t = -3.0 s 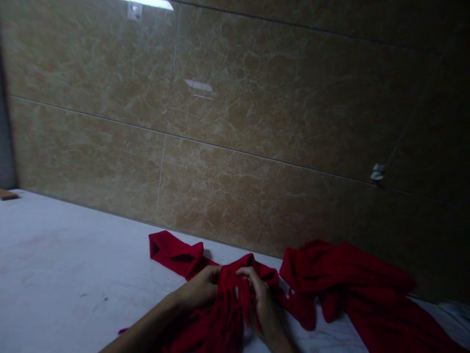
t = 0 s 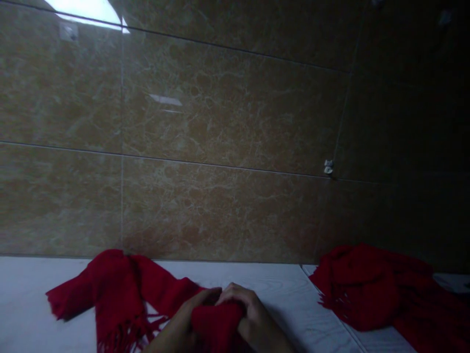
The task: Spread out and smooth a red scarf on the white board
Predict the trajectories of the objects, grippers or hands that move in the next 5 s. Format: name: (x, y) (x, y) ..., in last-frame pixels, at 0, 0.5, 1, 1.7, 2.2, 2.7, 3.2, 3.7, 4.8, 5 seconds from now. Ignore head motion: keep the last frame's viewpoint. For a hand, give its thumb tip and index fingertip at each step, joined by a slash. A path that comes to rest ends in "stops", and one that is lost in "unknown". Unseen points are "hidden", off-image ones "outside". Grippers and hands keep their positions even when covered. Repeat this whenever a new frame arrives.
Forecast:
red fringed scarf: (167, 294) (171, 292) (167, 293) (159, 288) (158, 288) (161, 288) (161, 286) (164, 291) stops
left hand: (218, 328)/(227, 295) (217, 303)/(218, 280) (216, 296)/(221, 306) (205, 287)/(202, 305) (206, 288)/(205, 295) (207, 290)/(202, 293) (197, 279)/(201, 278) (209, 290)/(215, 299) (202, 275)/(199, 292) (202, 276)/(204, 282)

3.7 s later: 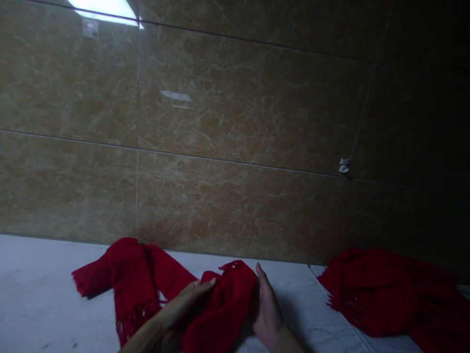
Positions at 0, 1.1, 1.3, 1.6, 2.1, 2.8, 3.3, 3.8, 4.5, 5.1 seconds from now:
red fringed scarf: (176, 280) (174, 281) (175, 279) (175, 280) (175, 280) (178, 284) (174, 279) (200, 303) (204, 305) (170, 283)
left hand: (219, 283)/(224, 292) (211, 268)/(208, 284) (211, 269)/(213, 275) unknown
right hand: (252, 269)/(237, 273) (252, 268)/(251, 258) (253, 268)/(256, 256) (256, 265)/(259, 260) (228, 289)/(227, 295) (226, 291)/(228, 305) (250, 270)/(246, 273) (261, 263)/(257, 276) (257, 268)/(256, 270) (246, 271)/(245, 271)

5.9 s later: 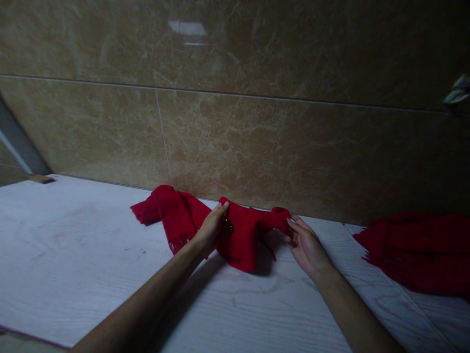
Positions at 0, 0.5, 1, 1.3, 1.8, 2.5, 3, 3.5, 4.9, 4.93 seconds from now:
red fringed scarf: (202, 216) (209, 223) (210, 222) (210, 219) (209, 223) (211, 223) (209, 222) (210, 226) stops
left hand: (234, 201)/(227, 211) (254, 226)/(244, 229) (257, 241)/(249, 245) (248, 214)/(250, 221) (261, 239)/(258, 232) (255, 241)/(247, 244) (255, 225)/(257, 219) (261, 243)/(260, 249) stops
right hand: (283, 219)/(287, 213) (282, 220)/(284, 206) (288, 219)/(291, 210) (287, 215)/(280, 214) (263, 231)/(260, 241) (276, 222)/(272, 234) (279, 218)/(285, 235) (289, 217)/(294, 236) (255, 238)/(256, 249) (255, 238)/(257, 249)

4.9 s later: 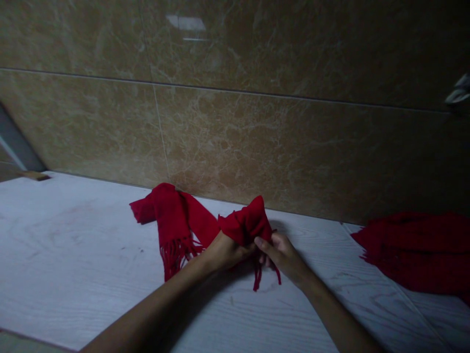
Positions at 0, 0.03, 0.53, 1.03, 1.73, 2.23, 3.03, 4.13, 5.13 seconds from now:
red fringed scarf: (209, 227) (209, 227) (209, 226) (209, 222) (207, 221) (204, 220) (207, 223) (223, 236) (206, 220)
left hand: (261, 244)/(260, 248) (261, 246)/(261, 249) (259, 238)/(259, 234) (255, 226)/(252, 234) (253, 222)/(251, 231) (248, 215)/(243, 225) (254, 221)/(251, 232) (238, 208)/(242, 202) (253, 236)/(255, 228)
right hand: (254, 237)/(255, 248) (254, 237)/(256, 248) (264, 225)/(265, 237) (272, 222)/(274, 229) (265, 231)/(259, 225) (271, 222)/(278, 227) (261, 230)/(268, 246) (268, 224)/(260, 223) (249, 248)/(253, 268)

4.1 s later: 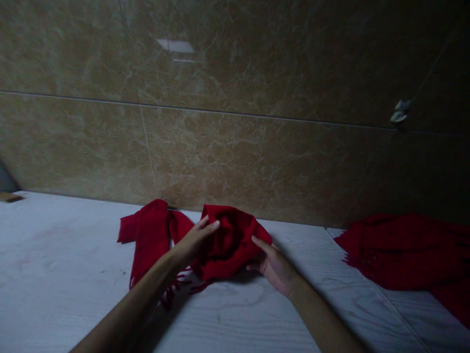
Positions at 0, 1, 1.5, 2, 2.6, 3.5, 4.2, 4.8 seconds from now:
red fringed scarf: (209, 250) (191, 235) (222, 227) (229, 233) (226, 233) (211, 224) (228, 253) (228, 250)
left hand: (222, 220)/(228, 214) (235, 248)/(239, 240) (229, 235)/(226, 243) (225, 225)/(222, 233) (231, 240)/(234, 230) (198, 205)/(198, 210) (228, 238)/(222, 240) (228, 241)/(228, 245)
right hand: (252, 235)/(246, 234) (235, 261)/(240, 280) (279, 228)/(283, 233) (324, 213)/(315, 212) (258, 241)/(259, 234) (298, 227)/(295, 228) (293, 222)/(290, 219) (242, 266)/(237, 256)

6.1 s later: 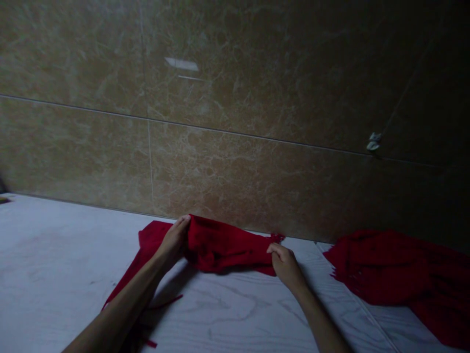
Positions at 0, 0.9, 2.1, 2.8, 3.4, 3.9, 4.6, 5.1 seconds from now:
red fringed scarf: (209, 245) (212, 241) (205, 247) (204, 255) (213, 260) (226, 263) (226, 264) (236, 251)
left hand: (196, 217)/(193, 221) (221, 251)/(210, 258) (195, 230)/(194, 237) (193, 226)/(185, 243) (206, 265)/(203, 258) (212, 253)/(205, 259) (227, 258)/(226, 258) (210, 272)/(215, 238)
right hand: (272, 254)/(266, 257) (231, 283)/(224, 268) (235, 278)/(236, 282) (236, 274)/(239, 276) (236, 273)/(236, 254) (270, 247)/(267, 249) (239, 265)/(229, 267) (305, 242)/(302, 237)

